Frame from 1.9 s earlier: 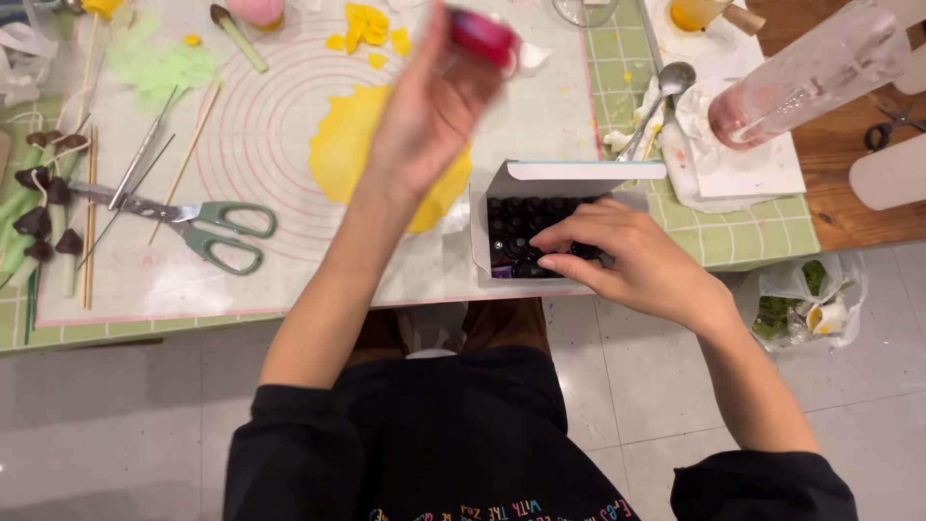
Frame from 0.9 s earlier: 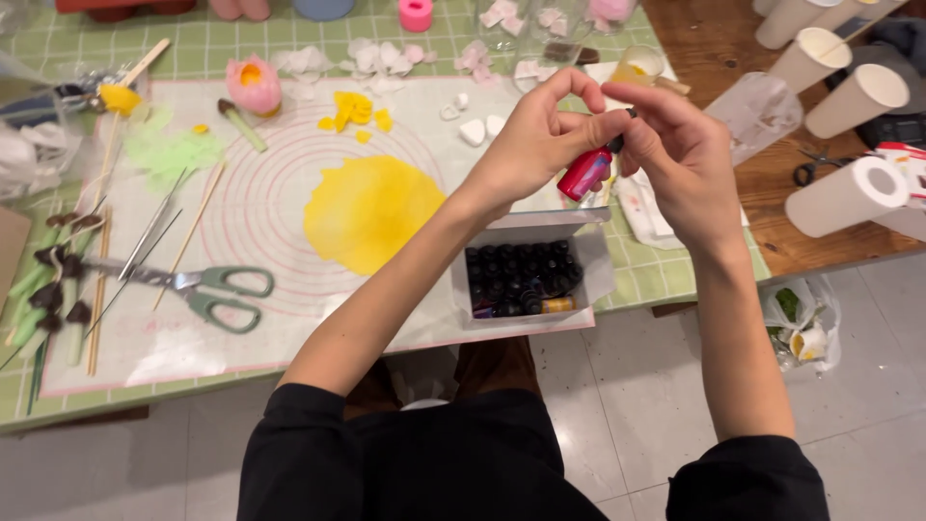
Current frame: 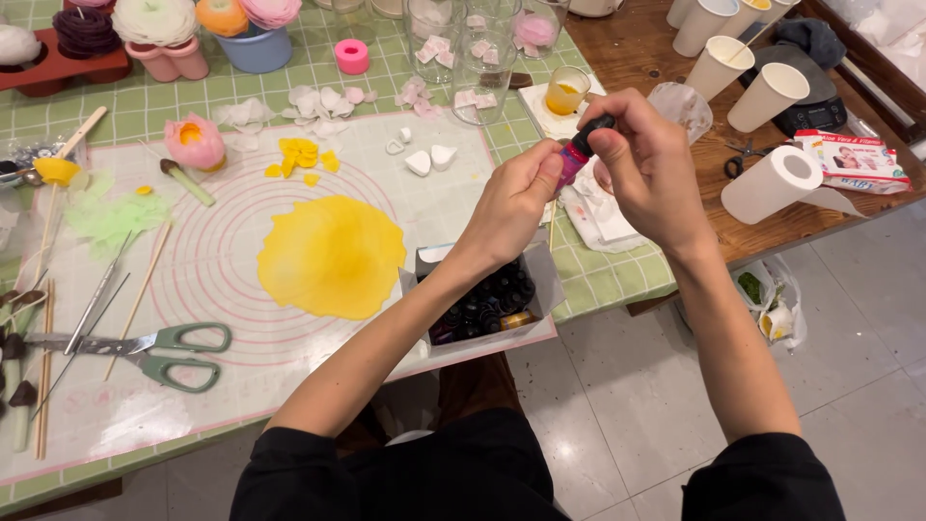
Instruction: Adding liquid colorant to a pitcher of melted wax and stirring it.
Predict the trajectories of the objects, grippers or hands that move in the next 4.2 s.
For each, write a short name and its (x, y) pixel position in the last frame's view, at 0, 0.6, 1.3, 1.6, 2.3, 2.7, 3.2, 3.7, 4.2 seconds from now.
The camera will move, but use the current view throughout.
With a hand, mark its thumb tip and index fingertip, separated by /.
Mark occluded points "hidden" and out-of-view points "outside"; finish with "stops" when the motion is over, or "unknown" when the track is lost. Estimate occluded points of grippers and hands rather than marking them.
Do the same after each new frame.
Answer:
red colorant bottle: (567, 164) (579, 165) (621, 86) (648, 68) (642, 80) (620, 103) (590, 168) (592, 185) (591, 181)
black bottle cap: (595, 135) (613, 144) (709, 161) hidden hidden hidden (637, 285) (621, 290) (620, 290)
clear plastic pitcher: (676, 116) (676, 116) (676, 116) (632, 159) (650, 164) (651, 172) (592, 215) stops
left hand: (558, 154)/(570, 164) (574, 146)/(586, 184) (612, 78)/(609, 101) (642, 64)/(633, 71) (632, 78)/(625, 89) (623, 99)/(626, 99) (605, 190)/(592, 162) (595, 211)/(586, 179) (598, 206)/(586, 174)
right hand: (591, 131)/(587, 129) (618, 114)/(620, 126) (736, 159)/(731, 155) (628, 189)/(626, 201) (673, 196)/(655, 220) (682, 218)/(667, 248) (615, 264)/(609, 284) (601, 270)/(598, 288) (599, 269)/(596, 289)

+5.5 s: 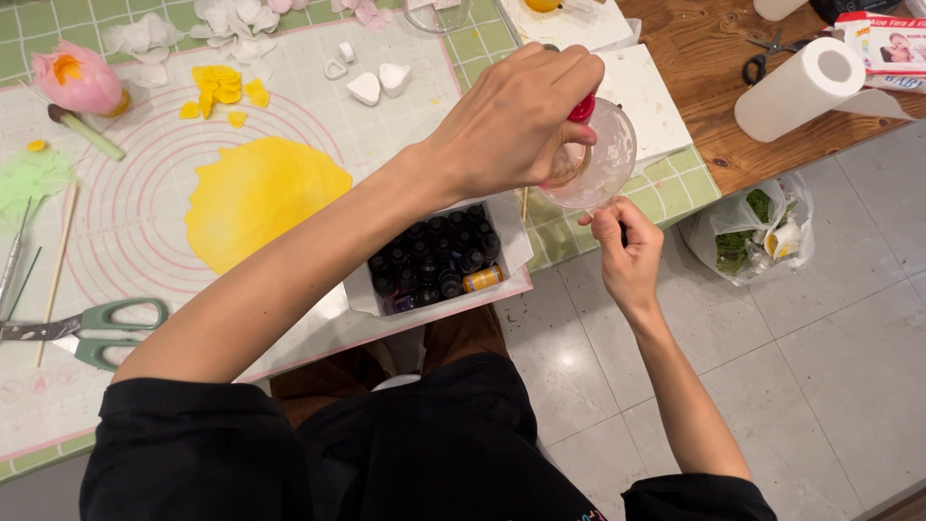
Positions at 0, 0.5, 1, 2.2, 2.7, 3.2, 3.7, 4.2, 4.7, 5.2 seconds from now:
red colorant bottle: (582, 109) (539, 51) outside (471, 138) (350, 224) (386, 302) (413, 323) hidden hidden hidden
black bottle cap: (624, 233) (653, 172) (680, 117) (506, 88) (373, 192) (421, 286) (442, 303) hidden hidden hidden
clear plastic pitcher: (592, 156) (622, 68) (642, 42) (643, 72) stops
left hand: (582, 141)/(569, 102) outside outside (458, 155)/(478, 141) (334, 242)/(359, 215) (383, 316)/(400, 292) (387, 321)/(381, 286) (404, 395)/(326, 265) (308, 248)/(303, 223) (524, 148)/(531, 140)
right hand: (597, 211)/(593, 231) (663, 123)/(644, 162) (687, 58)/(676, 100) (522, 84)/outside (457, 179)/(423, 156) (427, 300)/(410, 278) (460, 304)/(444, 283) (408, 356)/(380, 343) (554, 242)/(547, 243) (522, 221)/(537, 226)

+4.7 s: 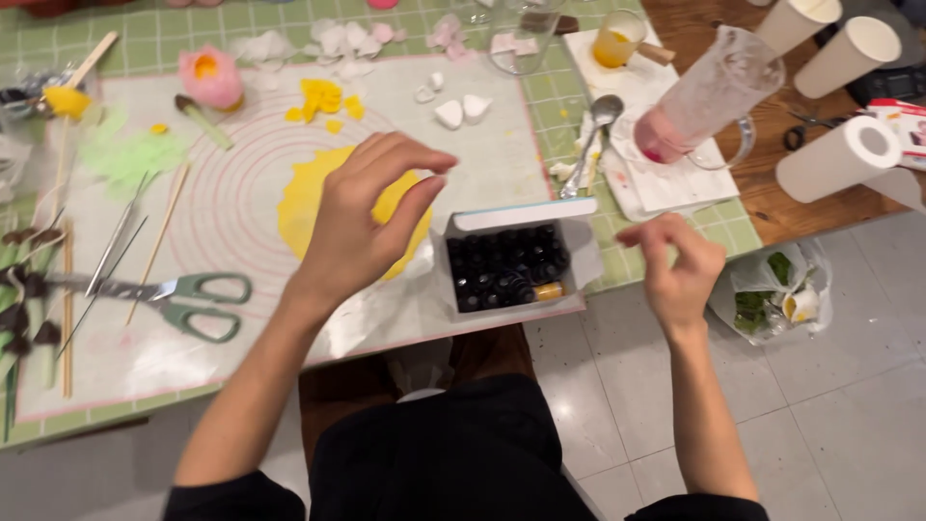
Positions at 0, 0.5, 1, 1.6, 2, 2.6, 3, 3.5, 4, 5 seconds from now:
wooden stirring stick: (595, 168) (595, 168) (655, 241) (694, 137) (713, 88) stops
left hand: (443, 186)/(447, 162) (597, 152)/(603, 146) (612, 187)/(652, 179) (738, 72)/(742, 66) (769, 13)/(757, 16) (764, 43)/(749, 35) (773, 45)/(755, 37) (771, 41)/(753, 34) (773, 46)/(759, 38) (778, 32)/(759, 29)
right hand: (628, 228)/(621, 229) (577, 223)/(589, 230) (649, 247)/(643, 251) (748, 192)/(748, 178) (717, 171)/(731, 154) (711, 167)/(730, 152) stops

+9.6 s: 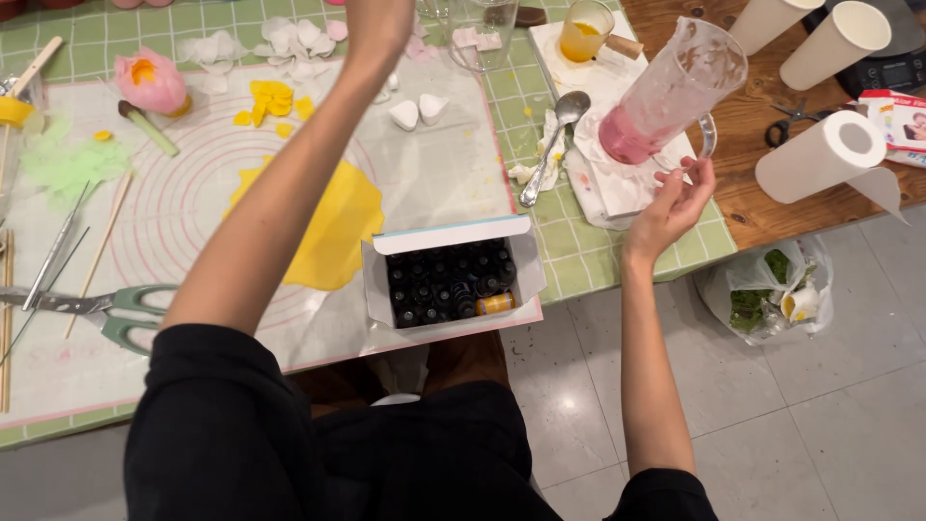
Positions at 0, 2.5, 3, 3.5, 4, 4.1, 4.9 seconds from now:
clear plastic pitcher: (670, 93) (670, 93) (670, 93) (670, 93) (628, 107) (624, 111) (630, 139)
wooden stirring stick: hidden (659, 88) (662, 87) (650, 81) (635, 72) (622, 74) (633, 121)
right hand: (678, 172)/(701, 156) (672, 164)/(694, 148) (671, 163)/(694, 146) (703, 155)/(697, 137) (650, 134)/(667, 168) (649, 144)/(669, 177) (647, 175)/(663, 204)

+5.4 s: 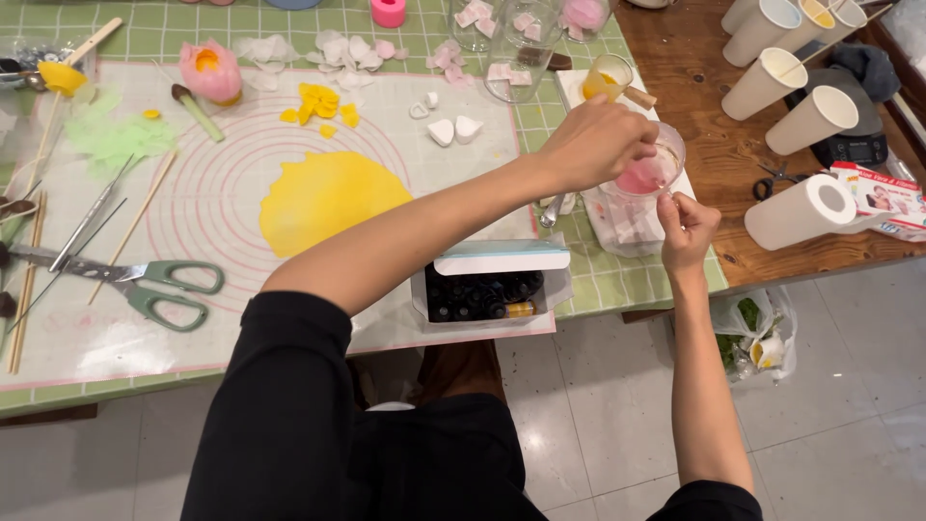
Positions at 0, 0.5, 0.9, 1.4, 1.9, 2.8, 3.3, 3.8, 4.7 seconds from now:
clear plastic pitcher: (645, 162) (646, 172) (648, 173) (647, 175) (651, 171) (664, 158) (664, 155) (686, 155) (687, 147)
wooden stirring stick: (663, 149) hidden hidden hidden hidden (664, 148) (668, 144) (612, 157) (548, 172)
left hand: (650, 153)/(637, 155) (679, 154)/(669, 154) (678, 156)/(668, 156) (678, 164)/(672, 162) (679, 161)/(672, 158) (641, 172)/(640, 169) (635, 154)/(639, 156) (532, 65)/(542, 85) (511, 176)/(532, 159)
right hand: (663, 194)/(675, 224) (665, 195)/(677, 225) (665, 196)/(675, 226) (664, 195)/(676, 225) (666, 199)/(666, 228) (681, 196)/(671, 224) (683, 191)/(673, 222) (721, 177)/(701, 212) (745, 219)/(743, 213)

